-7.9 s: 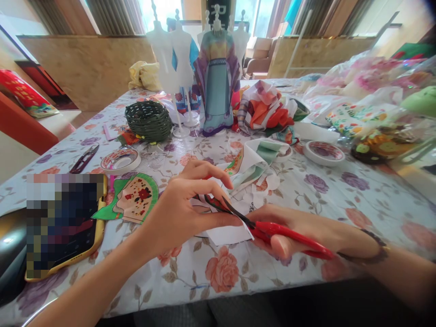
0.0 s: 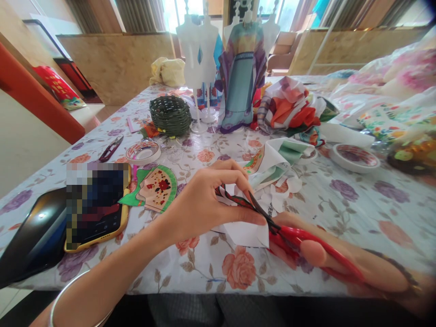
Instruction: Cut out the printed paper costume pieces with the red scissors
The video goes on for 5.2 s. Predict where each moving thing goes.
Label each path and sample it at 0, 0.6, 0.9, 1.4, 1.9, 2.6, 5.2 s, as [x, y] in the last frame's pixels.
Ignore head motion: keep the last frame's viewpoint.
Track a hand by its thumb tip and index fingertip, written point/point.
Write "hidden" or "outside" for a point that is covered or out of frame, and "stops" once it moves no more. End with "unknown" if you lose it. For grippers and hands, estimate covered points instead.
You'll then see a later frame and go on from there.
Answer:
white printed costume sheet with dark leaf pattern: [244, 223] [244, 224] [244, 224] [244, 223] [237, 219] [237, 219] [233, 210]
left hand: [269, 225]/[255, 208] [267, 224]/[251, 205] [268, 223]/[251, 204] [268, 224]/[251, 208] [257, 216]/[256, 210] [255, 215]/[253, 209] [252, 194]/[242, 168]
right hand: [309, 248]/[298, 265] [302, 245]/[296, 254] [301, 246]/[297, 257] [302, 243]/[287, 258] [300, 246]/[284, 257] [296, 256]/[300, 255] [313, 242]/[290, 259]

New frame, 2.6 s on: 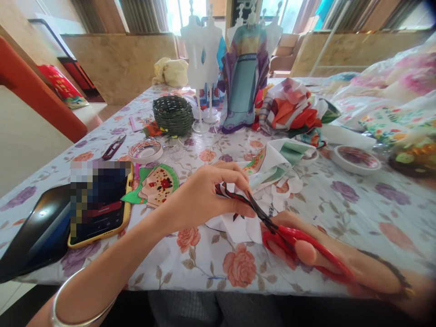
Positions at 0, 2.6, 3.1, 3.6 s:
red-handled scissors: [282, 233] [285, 228] [286, 223] [287, 226]
white printed costume sheet with dark leaf pattern: [238, 217] [235, 208] [237, 202] [237, 203]
left hand: [256, 213]/[254, 208] [254, 193]/[243, 167] [237, 177]/[244, 173] [241, 173]/[251, 170]
right hand: [296, 253]/[300, 254] [313, 241]/[290, 258] [301, 228]/[292, 250] [306, 235]/[296, 255]

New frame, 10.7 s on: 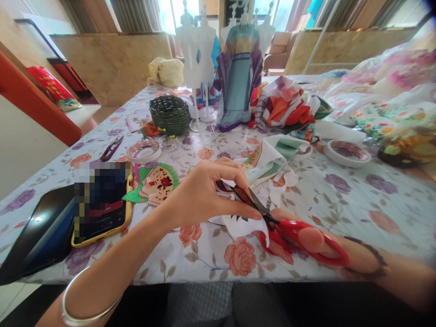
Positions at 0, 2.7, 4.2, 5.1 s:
left hand: [264, 219]/[251, 207] [257, 218]/[244, 206] stops

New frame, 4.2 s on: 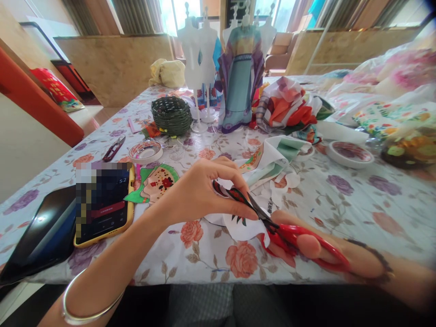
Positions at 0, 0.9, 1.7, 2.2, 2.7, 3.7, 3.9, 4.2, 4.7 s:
left hand: [256, 218]/[248, 206] [258, 218]/[247, 206] [260, 221]/[249, 208] [260, 220]/[249, 208] [259, 220]/[250, 208] [248, 206]/[250, 202] [248, 207]/[250, 203] [247, 202]/[250, 201] [247, 200]/[248, 202]
right hand: [302, 245]/[281, 257] [307, 247]/[290, 262] [308, 246]/[292, 259] [302, 243]/[291, 257] [301, 244]/[284, 251] [305, 241]/[297, 253] [299, 244]/[294, 252] [300, 236]/[296, 252] [309, 240]/[305, 247]

